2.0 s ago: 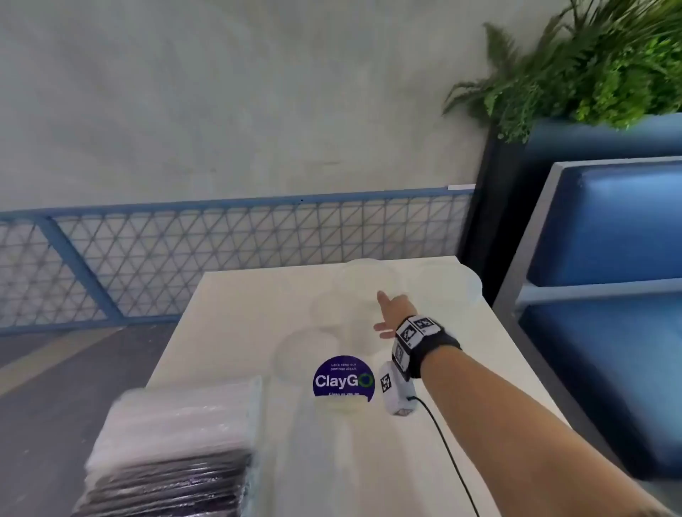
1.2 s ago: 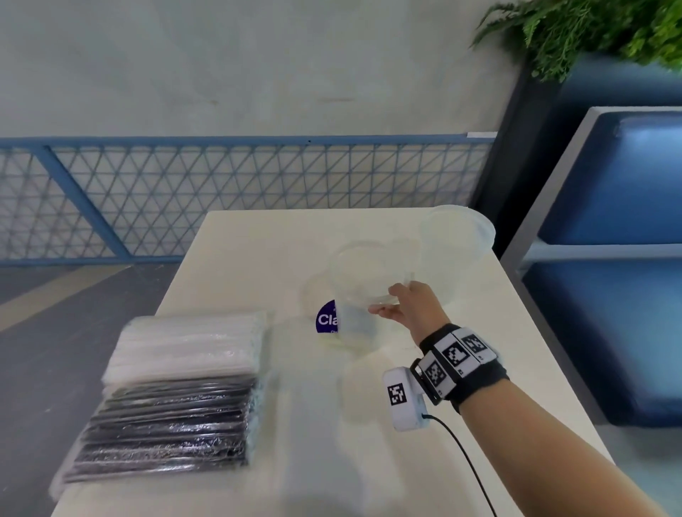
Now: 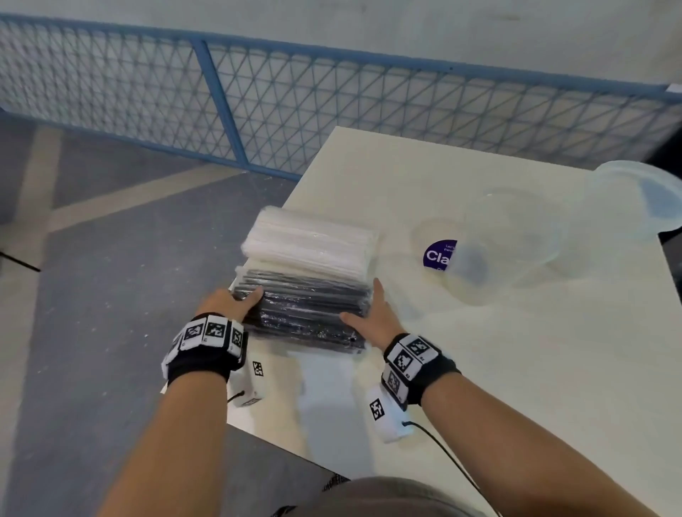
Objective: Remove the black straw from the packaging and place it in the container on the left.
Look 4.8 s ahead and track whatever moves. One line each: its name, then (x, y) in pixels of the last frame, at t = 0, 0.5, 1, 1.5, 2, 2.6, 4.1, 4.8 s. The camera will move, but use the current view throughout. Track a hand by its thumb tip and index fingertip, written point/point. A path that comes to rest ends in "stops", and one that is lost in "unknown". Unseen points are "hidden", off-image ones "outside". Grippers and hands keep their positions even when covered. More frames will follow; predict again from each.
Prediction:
clear plastic bag of black straws: (303, 310) (368, 283) (456, 297) (438, 311) (444, 308) (442, 309) (438, 288) (436, 287)
left hand: (262, 290)/(239, 308) (360, 255)/(328, 244) (447, 289)/(414, 226) (440, 306)/(432, 267) (445, 307)/(435, 269) (447, 311)/(434, 270) (434, 296)/(426, 250) (431, 295)/(422, 248)
right hand: (335, 314)/(375, 277) (356, 338)/(393, 266) (447, 302)/(462, 266) (491, 272)/(538, 217) (509, 242)/(498, 244) (483, 225)/(485, 230) (486, 209)/(476, 202) (460, 229)/(450, 231)

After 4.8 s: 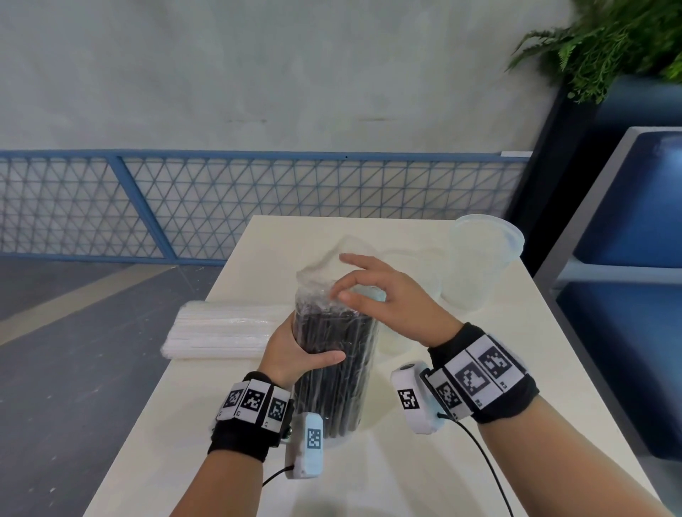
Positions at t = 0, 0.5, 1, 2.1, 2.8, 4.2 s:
clear plastic bag of black straws: (335, 350) (333, 333) (334, 333) (339, 332) (346, 337) (327, 326)
bunch of wrapped black straws: hidden hidden hidden (371, 263) (383, 246) (453, 210)
left hand: (342, 357)/(327, 315) (346, 349)/(322, 306) (349, 345)/(328, 307) (355, 340)/(329, 303) (356, 343)/(338, 308) (333, 326)/(315, 308)
right hand: (338, 297)/(333, 299) (354, 293)/(345, 283) (355, 301)/(349, 301) (340, 260)/(359, 249) (359, 263)/(356, 241) (423, 206)/(449, 197)

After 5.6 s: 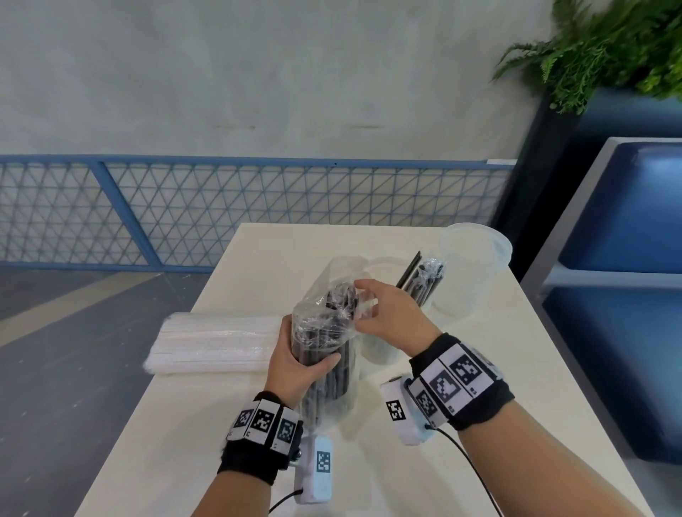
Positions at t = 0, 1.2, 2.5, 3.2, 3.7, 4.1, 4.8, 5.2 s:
clear plastic bag of black straws: (326, 346) (327, 347) (324, 347) (312, 337) (298, 334) (315, 332) stops
bunch of wrapped black straws: hidden (345, 327) (387, 288) (466, 221) (500, 211) (415, 260) (392, 279) (389, 273)
left hand: (341, 360)/(313, 313) (336, 358)/(315, 315) (339, 361)/(319, 322) (323, 345)/(302, 314) (307, 333)/(283, 313) (326, 330)/(299, 305) (326, 332)/(303, 308) (330, 336)/(305, 310)
right hand: (352, 319)/(351, 280) (319, 331)/(333, 303) (365, 261)/(375, 251) (461, 180)/(467, 183) (487, 182)/(507, 180) (388, 245)/(426, 218) (384, 289)/(398, 259) (386, 242)/(401, 220)

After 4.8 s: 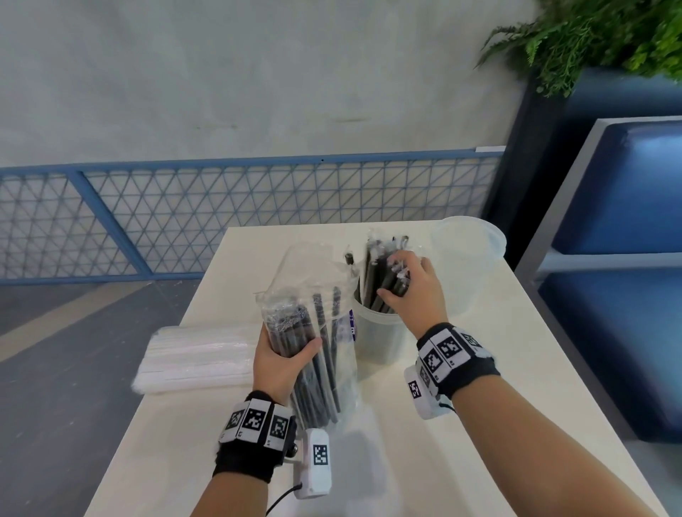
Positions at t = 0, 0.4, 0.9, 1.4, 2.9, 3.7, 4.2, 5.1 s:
clear plastic bag of black straws: (309, 341) (313, 342) (323, 357) (321, 368) (326, 358) (319, 354) stops
bunch of wrapped black straws: hidden hidden hidden hidden (397, 277) (419, 247) (385, 271) hidden
left hand: (320, 341)/(294, 317) (323, 345)/(296, 319) (341, 364)/(312, 323) (342, 393)/(320, 331) (332, 350)/(321, 345) (310, 343)/(303, 340) (316, 340)/(308, 333) (315, 339)/(308, 333)
right hand: (377, 292)/(390, 260) (376, 246)/(390, 222) (347, 310)/(354, 313) (311, 367)/(318, 323) (382, 245)/(391, 245) (402, 227)/(421, 216) (365, 265)/(390, 241) (353, 274)/(340, 274)

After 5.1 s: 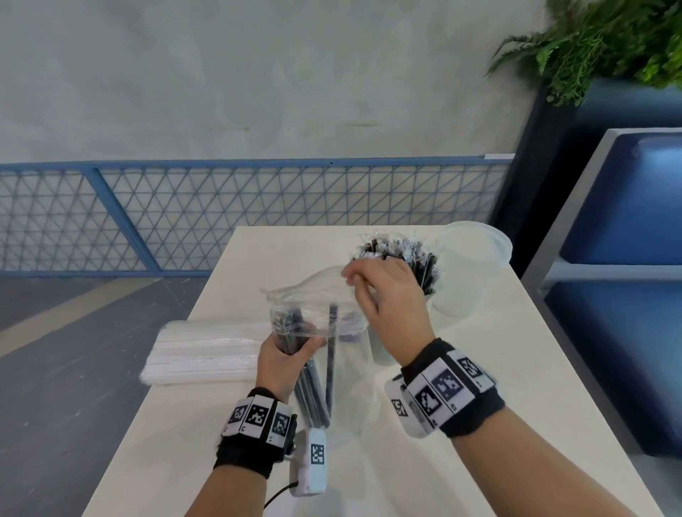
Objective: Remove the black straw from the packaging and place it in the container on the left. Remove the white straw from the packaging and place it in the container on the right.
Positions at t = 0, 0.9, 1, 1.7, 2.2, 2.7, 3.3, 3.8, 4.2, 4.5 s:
clear plastic bag of black straws: (322, 350) (332, 374) (333, 374) (335, 355) (324, 350) (313, 338) (306, 339) (371, 387) (403, 405) (413, 398)
bunch of wrapped black straws: (302, 368) (333, 375) (337, 372) (366, 315) (441, 222) (387, 271) (389, 283) hidden hidden hidden
left hand: (320, 337)/(312, 330) (356, 385)/(357, 356) (350, 383)/(354, 360) (326, 337)/(342, 348) (287, 343)/(306, 346) (285, 333)/(304, 334) (274, 336)/(302, 344) (344, 363)/(295, 320) (331, 345)/(330, 373) (334, 360)/(336, 375)
right hand: (359, 273)/(346, 272) (306, 353)/(313, 336) (311, 345)/(320, 340) (344, 289)/(348, 289) (435, 183)/(433, 187) (366, 257)/(365, 258) (389, 341)/(409, 310) (418, 391)/(421, 379) (465, 396)/(467, 390) (499, 369)/(511, 340)

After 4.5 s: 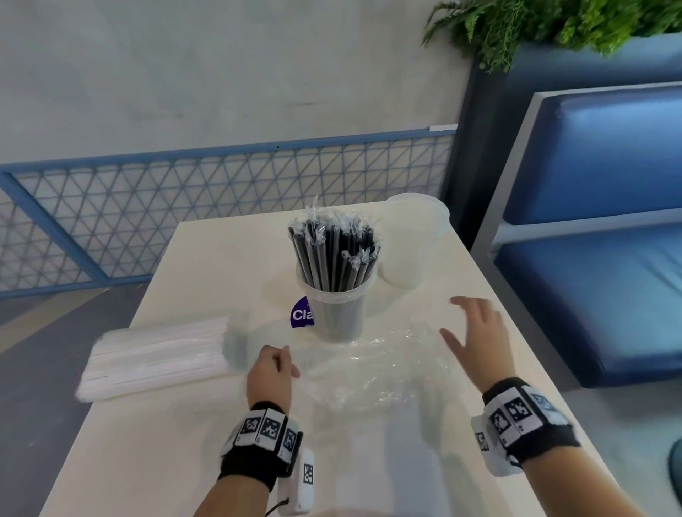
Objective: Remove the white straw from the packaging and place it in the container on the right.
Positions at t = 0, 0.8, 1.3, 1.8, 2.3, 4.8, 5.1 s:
clear plastic container: (337, 303) (337, 303) (337, 303) (337, 303) (337, 304) (324, 308) (324, 308)
clear plastic bag of black straws: (362, 371) (398, 380) (396, 376) (393, 377) (379, 394) stops
left hand: (284, 346)/(287, 360) (390, 430)/(372, 359) (366, 411)/(349, 356) (358, 418)/(335, 350) (337, 295)/(307, 242) unknown
right hand: (442, 331)/(451, 303) (396, 408)/(419, 351) (419, 396)/(442, 334) (420, 392)/(457, 333) (349, 302)/(373, 231) unknown

